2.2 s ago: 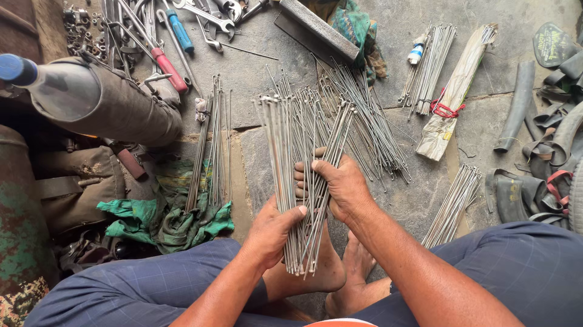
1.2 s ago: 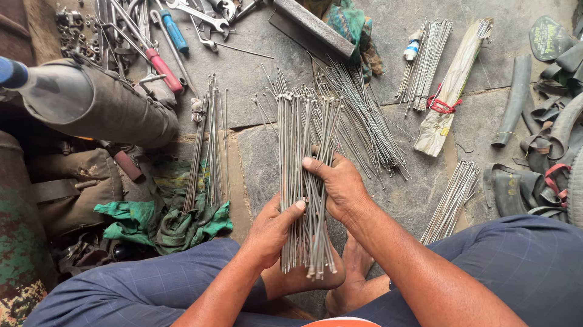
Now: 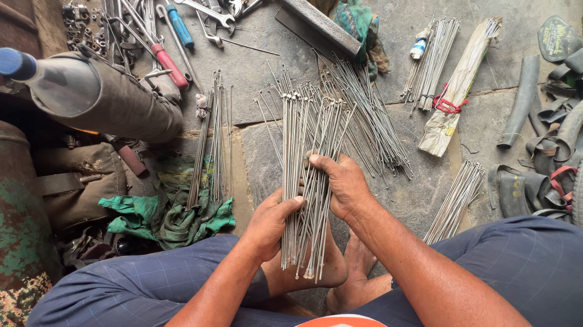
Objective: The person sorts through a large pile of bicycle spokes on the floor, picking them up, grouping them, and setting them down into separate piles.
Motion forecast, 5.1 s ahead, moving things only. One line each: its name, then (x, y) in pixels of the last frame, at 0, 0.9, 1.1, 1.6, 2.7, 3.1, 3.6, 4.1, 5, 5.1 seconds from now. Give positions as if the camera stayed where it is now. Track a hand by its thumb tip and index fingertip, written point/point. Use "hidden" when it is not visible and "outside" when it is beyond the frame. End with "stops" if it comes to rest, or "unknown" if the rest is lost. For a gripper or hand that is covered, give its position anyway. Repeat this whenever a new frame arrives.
large bundle of steel spokes: (306, 183) (309, 184) (308, 184) (311, 186) (312, 187) (312, 190) (315, 188) (280, 169) (273, 111) (258, 102)
left hand: (298, 199)/(307, 190) (294, 194)/(305, 184) (296, 195)/(305, 186) (297, 195)/(309, 193) (299, 197)/(308, 193) (301, 199)/(303, 192) (319, 207)/(304, 185) (278, 174)/(277, 170) (282, 167)/(271, 153) (270, 159)/(255, 144)
right hand: (315, 158)/(312, 157) (311, 160)/(317, 154) (312, 160)/(317, 154) (310, 162)/(316, 154) (311, 164)/(316, 153) (306, 166)/(313, 156) (303, 164)/(310, 158) (247, 188)/(260, 160) (273, 72)/(271, 85) (280, 73)/(270, 88)

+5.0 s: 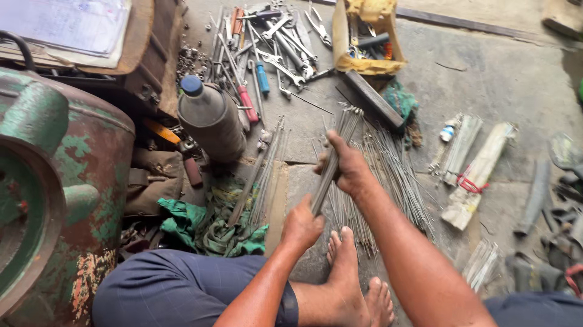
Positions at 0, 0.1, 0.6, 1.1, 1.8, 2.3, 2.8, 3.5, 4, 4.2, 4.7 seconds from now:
large bundle of steel spokes: (331, 165) (316, 156) (295, 152) (301, 153) (291, 160) (292, 164) stops
left hand: (323, 213)/(315, 199) (312, 204)/(300, 188) (289, 179)/(282, 171) (290, 169)/(287, 166) (260, 169)/(256, 149) (264, 172)/(260, 144) (261, 181)/(255, 155) (279, 187)/(273, 178) (278, 190)/(271, 174) (286, 188)/(280, 175) (282, 188)/(276, 170)
right hand: (333, 136)/(328, 145) (337, 137)/(324, 146) (321, 168)/(321, 155) (292, 166)/(315, 151) (283, 174)/(305, 150) (282, 175)/(304, 151) (284, 175)/(305, 151) (286, 176)/(312, 154) (290, 182)/(315, 162) stops

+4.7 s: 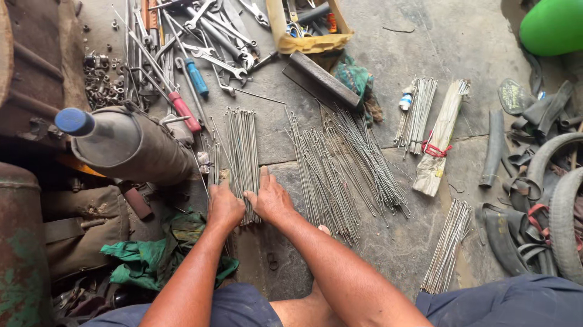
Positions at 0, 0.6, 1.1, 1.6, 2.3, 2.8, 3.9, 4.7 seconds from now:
left hand: (238, 198)/(227, 180) (243, 203)/(235, 173) (261, 190)/(244, 157) (262, 187)/(246, 156) (260, 185)/(244, 157) (260, 186)/(243, 158) stops
right hand: (245, 194)/(268, 165) (266, 192)/(275, 170) (320, 188)/(326, 165) (323, 181)/(330, 162) (346, 176)/(352, 174) (337, 182)/(349, 176) (340, 188)/(345, 189) (335, 186)/(340, 187)

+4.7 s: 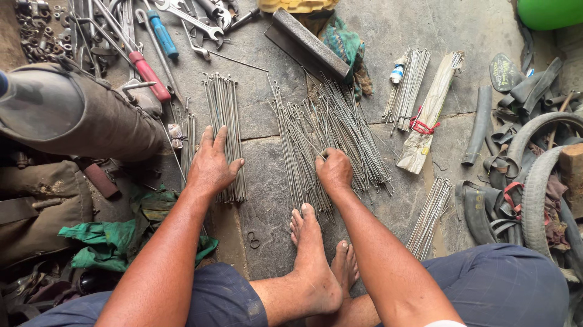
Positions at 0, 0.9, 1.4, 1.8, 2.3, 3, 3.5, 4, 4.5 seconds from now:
small bunch of steel spokes: hidden hidden hidden hidden (339, 151) (352, 141) (323, 150) (317, 175) (281, 151)
right hand: (319, 159)/(325, 160) (340, 150)/(341, 149) (319, 156)/(323, 155) (333, 152)/(337, 152) (333, 155)/(337, 155) (342, 141)/(342, 142) (318, 136)/(317, 137) (335, 174)/(332, 166) (319, 174)/(317, 174)

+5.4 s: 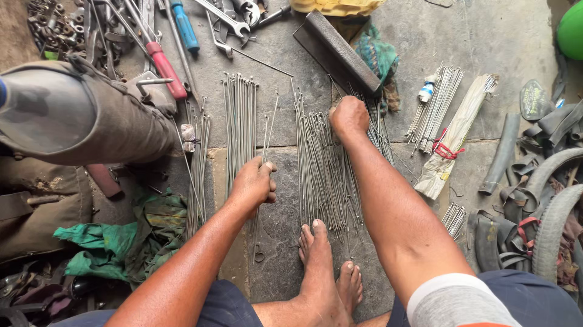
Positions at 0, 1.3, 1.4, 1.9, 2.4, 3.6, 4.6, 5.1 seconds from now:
small bunch of steel spokes: (261, 171) (265, 156) (263, 164) (260, 167) (264, 170) (268, 156) (270, 145) (267, 140)
left hand: (270, 165)/(275, 169) (273, 154)/(277, 155) (268, 158)/(275, 160) (268, 163)/(272, 164) (270, 164)/(275, 167) (281, 150)/(284, 146) (279, 158)/(284, 159) (273, 160)/(280, 160)
right hand: (335, 109)/(343, 110) (318, 187)/(310, 174) (342, 146)/(342, 136) (325, 120)/(329, 119) (372, 75)/(370, 69) (374, 140)/(369, 133) (373, 219)/(374, 216) (381, 214)/(375, 214)

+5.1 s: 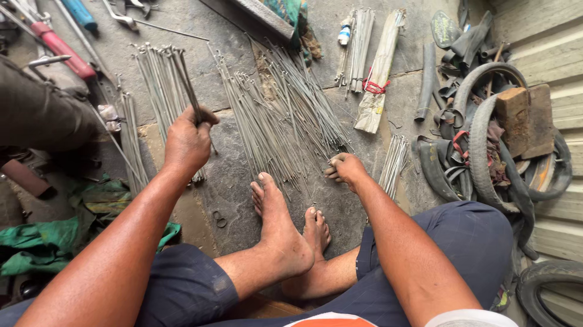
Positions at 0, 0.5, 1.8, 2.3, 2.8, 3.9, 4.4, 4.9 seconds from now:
small bunch of steel spokes: (194, 104) (202, 113) (189, 103) (218, 127) (229, 142) (217, 128) (225, 132) (201, 122)
single steel spoke: hidden hidden (292, 128) (270, 141) hidden hidden hidden hidden
single steel spoke: hidden hidden hidden hidden hidden (287, 158) (283, 129) (273, 122)
left hand: (206, 124)/(214, 123) (210, 126)/(215, 124) (207, 127)/(212, 123) (233, 137)/(234, 137) (235, 145)/(238, 143) (225, 136)/(228, 133) (233, 133)/(235, 134) (210, 122)/(213, 122)
right hand: (333, 161)/(329, 163) (294, 182)/(301, 171) (293, 181)/(298, 179) (301, 180)/(303, 183) (249, 223)/(255, 220) (326, 193)/(330, 192) (315, 121)/(319, 125) (301, 113)/(298, 113)

